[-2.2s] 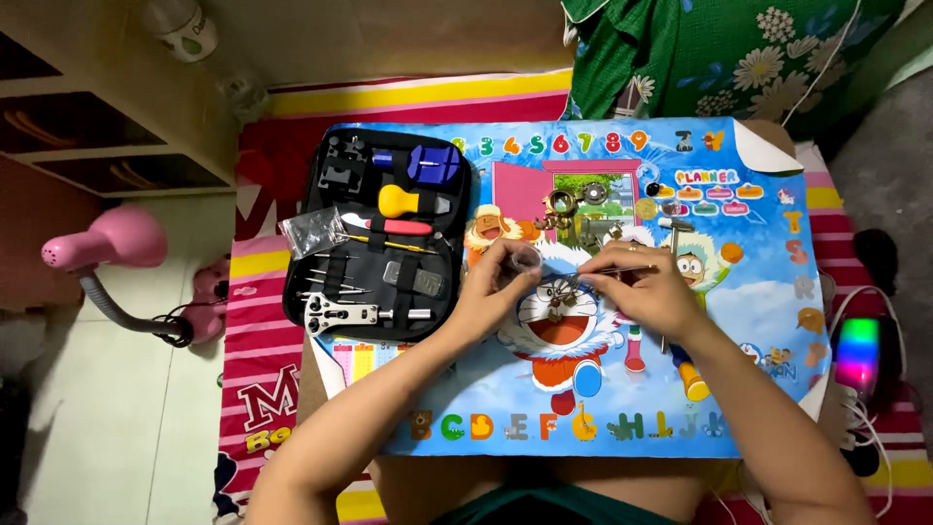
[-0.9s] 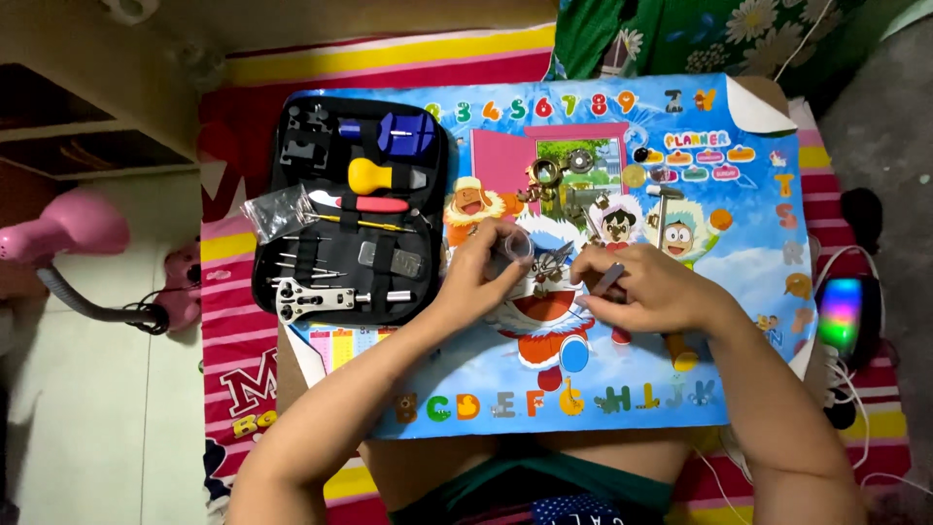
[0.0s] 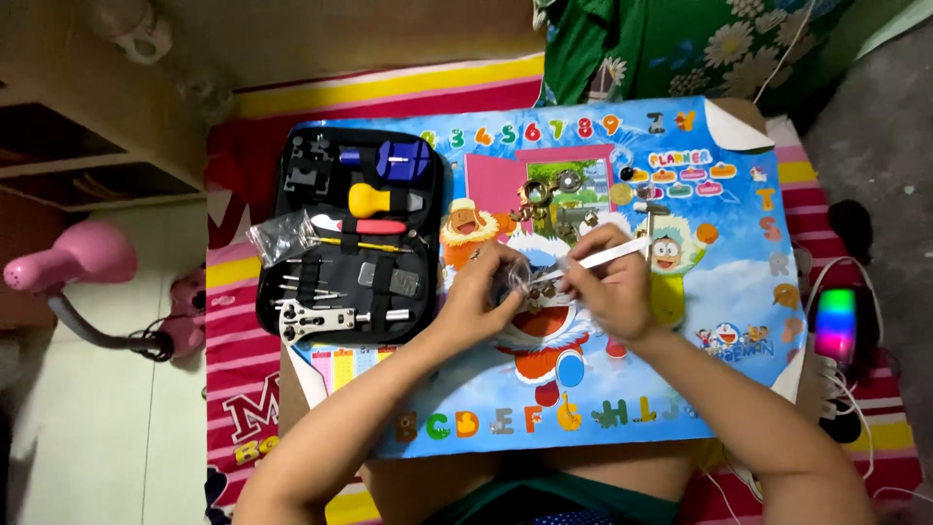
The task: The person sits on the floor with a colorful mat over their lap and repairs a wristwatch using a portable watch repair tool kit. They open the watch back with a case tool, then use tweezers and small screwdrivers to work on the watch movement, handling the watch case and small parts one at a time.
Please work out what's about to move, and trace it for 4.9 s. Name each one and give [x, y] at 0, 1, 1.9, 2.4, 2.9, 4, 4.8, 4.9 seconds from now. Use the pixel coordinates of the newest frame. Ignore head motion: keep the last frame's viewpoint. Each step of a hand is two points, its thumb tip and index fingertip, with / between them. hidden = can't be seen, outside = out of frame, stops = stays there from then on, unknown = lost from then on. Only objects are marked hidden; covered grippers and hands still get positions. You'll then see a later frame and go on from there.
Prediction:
small clear plastic container: [515, 276] [503, 267] [500, 264] [494, 260] [495, 261] [500, 264] stops
metal tweezers: [590, 261] [609, 250] [597, 262] [580, 269] [574, 272] [604, 324] [591, 336] [598, 320]
left hand: [520, 290]/[521, 266] [515, 283]/[512, 266] [514, 279]/[510, 262] [510, 269]/[504, 262] [510, 272]/[505, 262] stops
right hand: [564, 260]/[573, 257] [577, 247]/[582, 245] [570, 255]/[572, 254] [560, 277]/[553, 274] [554, 280]/[551, 280] [582, 338]/[592, 338] [577, 351]/[588, 359] [579, 335]/[588, 339]

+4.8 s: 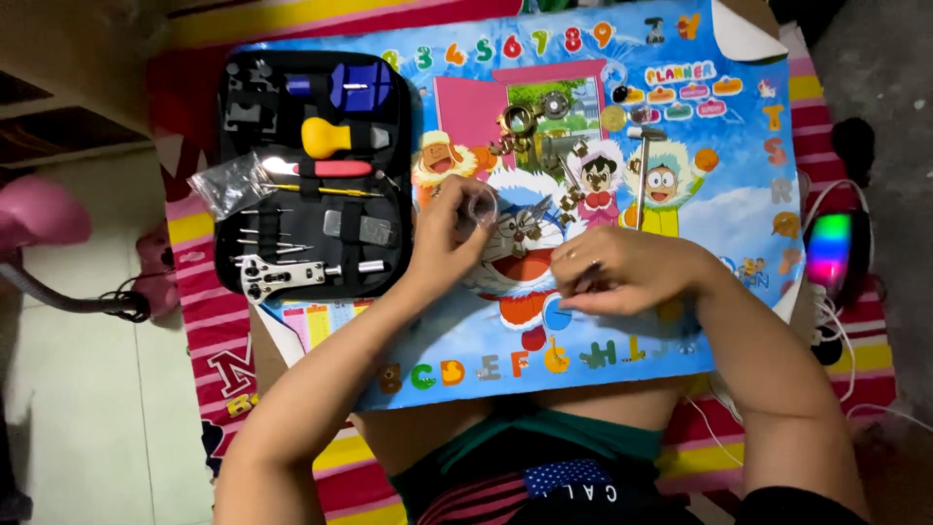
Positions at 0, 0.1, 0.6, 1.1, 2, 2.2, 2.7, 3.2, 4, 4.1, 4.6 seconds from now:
small clear plastic container: [480, 209] [482, 208] [487, 217] [469, 198] [455, 194] [460, 196] [441, 183] [443, 183] [441, 192] stops
metal tweezers: [582, 280] [591, 263] [600, 211] [580, 229] [536, 291] [550, 300] [542, 296] [541, 299] [537, 295] stops
left hand: [493, 216]/[490, 201] [494, 216]/[491, 203] [501, 228]/[501, 212] [492, 204]/[486, 197] [491, 222]/[475, 184] [481, 219]/[478, 183] [482, 197]/[477, 163] [485, 194]/[475, 161] [499, 200]/[490, 171] stops
right hand: [567, 296]/[579, 305] [569, 281]/[580, 285] [566, 203]/[582, 208] [546, 219]/[553, 222] [520, 290]/[526, 294] [527, 290]/[534, 292] [527, 288]/[534, 291] [524, 288]/[531, 292] stops

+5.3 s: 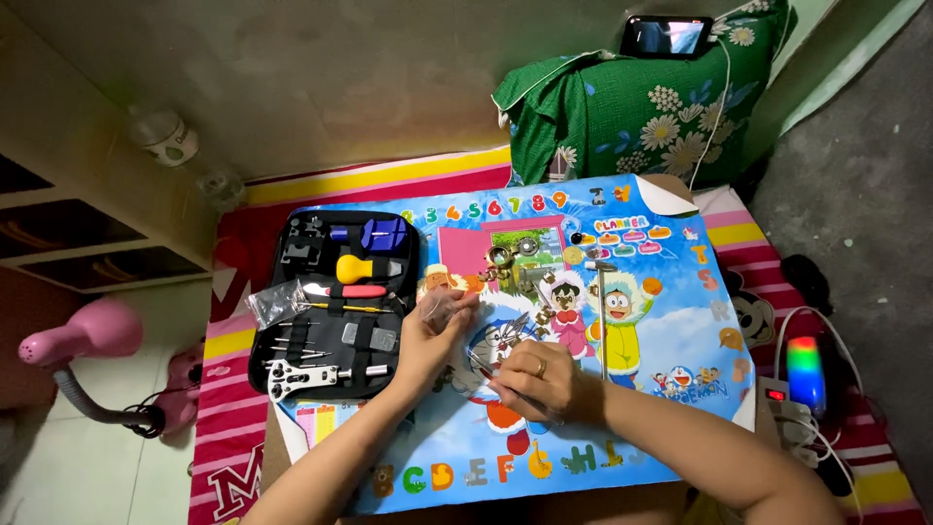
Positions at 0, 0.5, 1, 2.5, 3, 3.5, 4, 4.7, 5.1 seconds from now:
metal tweezers: [506, 386] [508, 388] [507, 387] [518, 374] [532, 365] [552, 320] [540, 381] [535, 372] [549, 357]
right hand: [491, 379]/[498, 385] [491, 382]/[497, 386] [492, 379]/[499, 384] [497, 364]/[500, 366] [512, 345]/[512, 343] [532, 313]/[526, 311] [510, 358]/[511, 354] [505, 354]/[505, 347] [520, 339]/[519, 337]

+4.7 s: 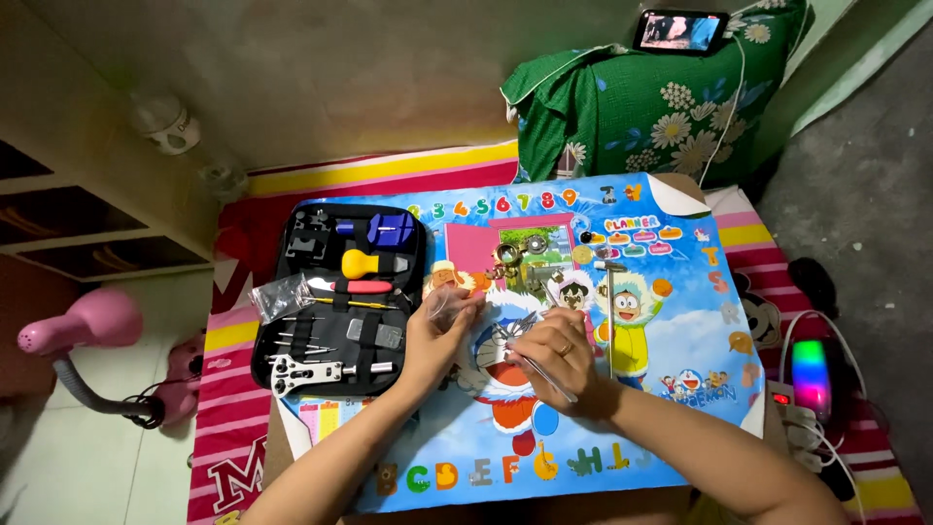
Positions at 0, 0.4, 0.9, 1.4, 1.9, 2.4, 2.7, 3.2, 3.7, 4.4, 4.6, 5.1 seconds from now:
small clear plastic container: [445, 306] [444, 305] [448, 306] [450, 304] [451, 303] [486, 340] [478, 323] stops
metal tweezers: [539, 370] [554, 356] [545, 322] [541, 326] [543, 325] [543, 332] [565, 310] [547, 324] [548, 330] [562, 315] [541, 326] [551, 330]
left hand: [481, 311]/[476, 294] [482, 310]/[477, 294] [478, 306]/[472, 293] [479, 313]/[476, 295] [480, 313]/[476, 293] [484, 350]/[495, 312] [479, 337]/[485, 305] stops
right hand: [509, 352]/[509, 344] [525, 337]/[524, 334] [517, 314]/[522, 316] [516, 326]/[515, 327] [519, 326]/[514, 328] [521, 333]/[520, 337] [534, 312]/[537, 311] [526, 328]/[523, 331] [525, 332]/[520, 333] [533, 321]/[535, 318] [523, 331]/[523, 331] [527, 333]/[526, 332]

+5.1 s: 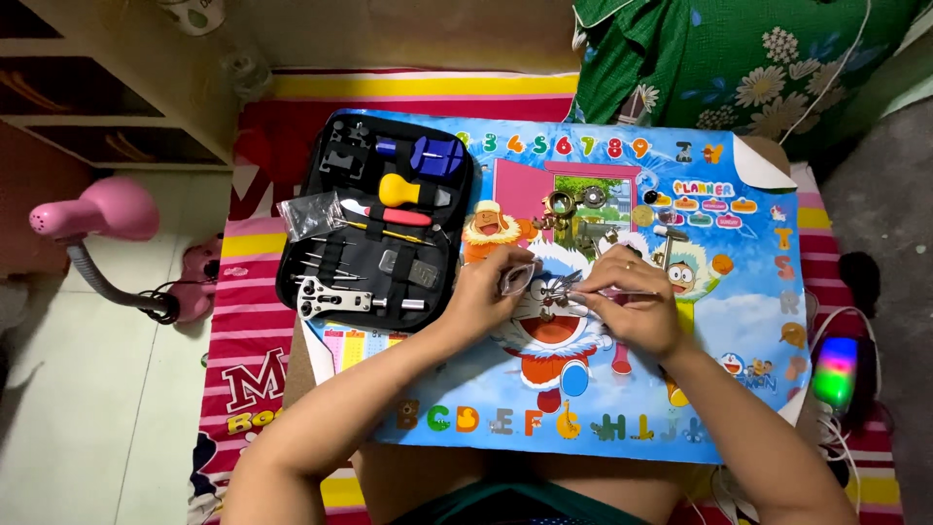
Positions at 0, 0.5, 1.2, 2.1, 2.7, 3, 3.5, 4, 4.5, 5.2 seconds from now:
small clear plastic container: [516, 279] [526, 290] [519, 284] [527, 293] [522, 289] [521, 289] [522, 289] [521, 287] [531, 297] [526, 283]
metal tweezers: [605, 293] [608, 299] [596, 296] [615, 301] [614, 281] [602, 285] [594, 286] [593, 296] [614, 326] [606, 315]
right hand: [577, 293]/[577, 292] [578, 292]/[579, 295] [570, 293]/[570, 293] [578, 297]/[582, 291] [583, 276]/[593, 273] [577, 278]/[580, 274] [574, 281]/[576, 275] [571, 281]/[568, 277] [576, 304]/[582, 304] [574, 296]/[576, 295]

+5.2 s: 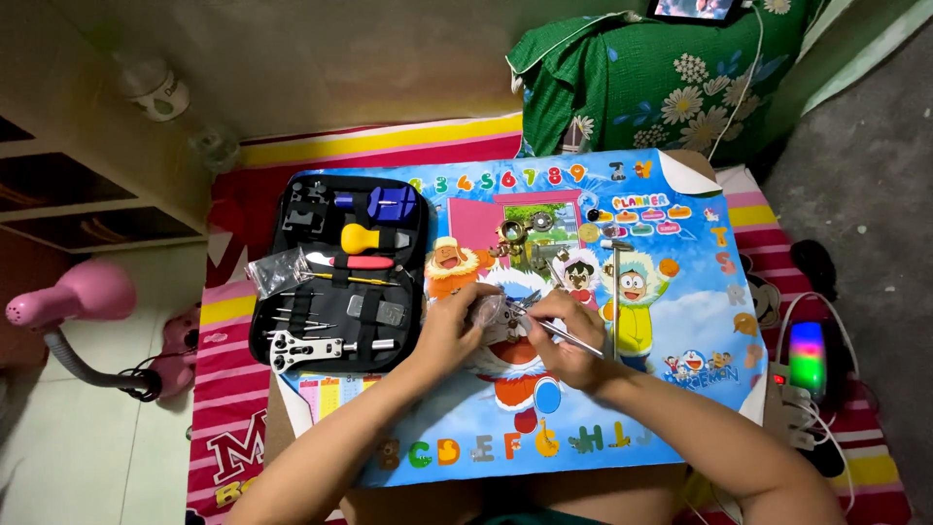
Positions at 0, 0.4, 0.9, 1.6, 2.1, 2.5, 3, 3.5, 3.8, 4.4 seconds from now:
metal tweezers: [557, 330] [580, 297] [556, 341] [558, 332] [548, 339] [545, 344] [573, 320] [555, 357] stops
right hand: [525, 316]/[527, 315] [560, 279]/[553, 279] [531, 312]/[528, 314] [529, 316]/[524, 313] [519, 321]/[518, 318] [518, 320]/[516, 318] [550, 314]/[535, 308] [522, 339]/[517, 332] [520, 341]/[516, 333] [521, 351]/[515, 337]

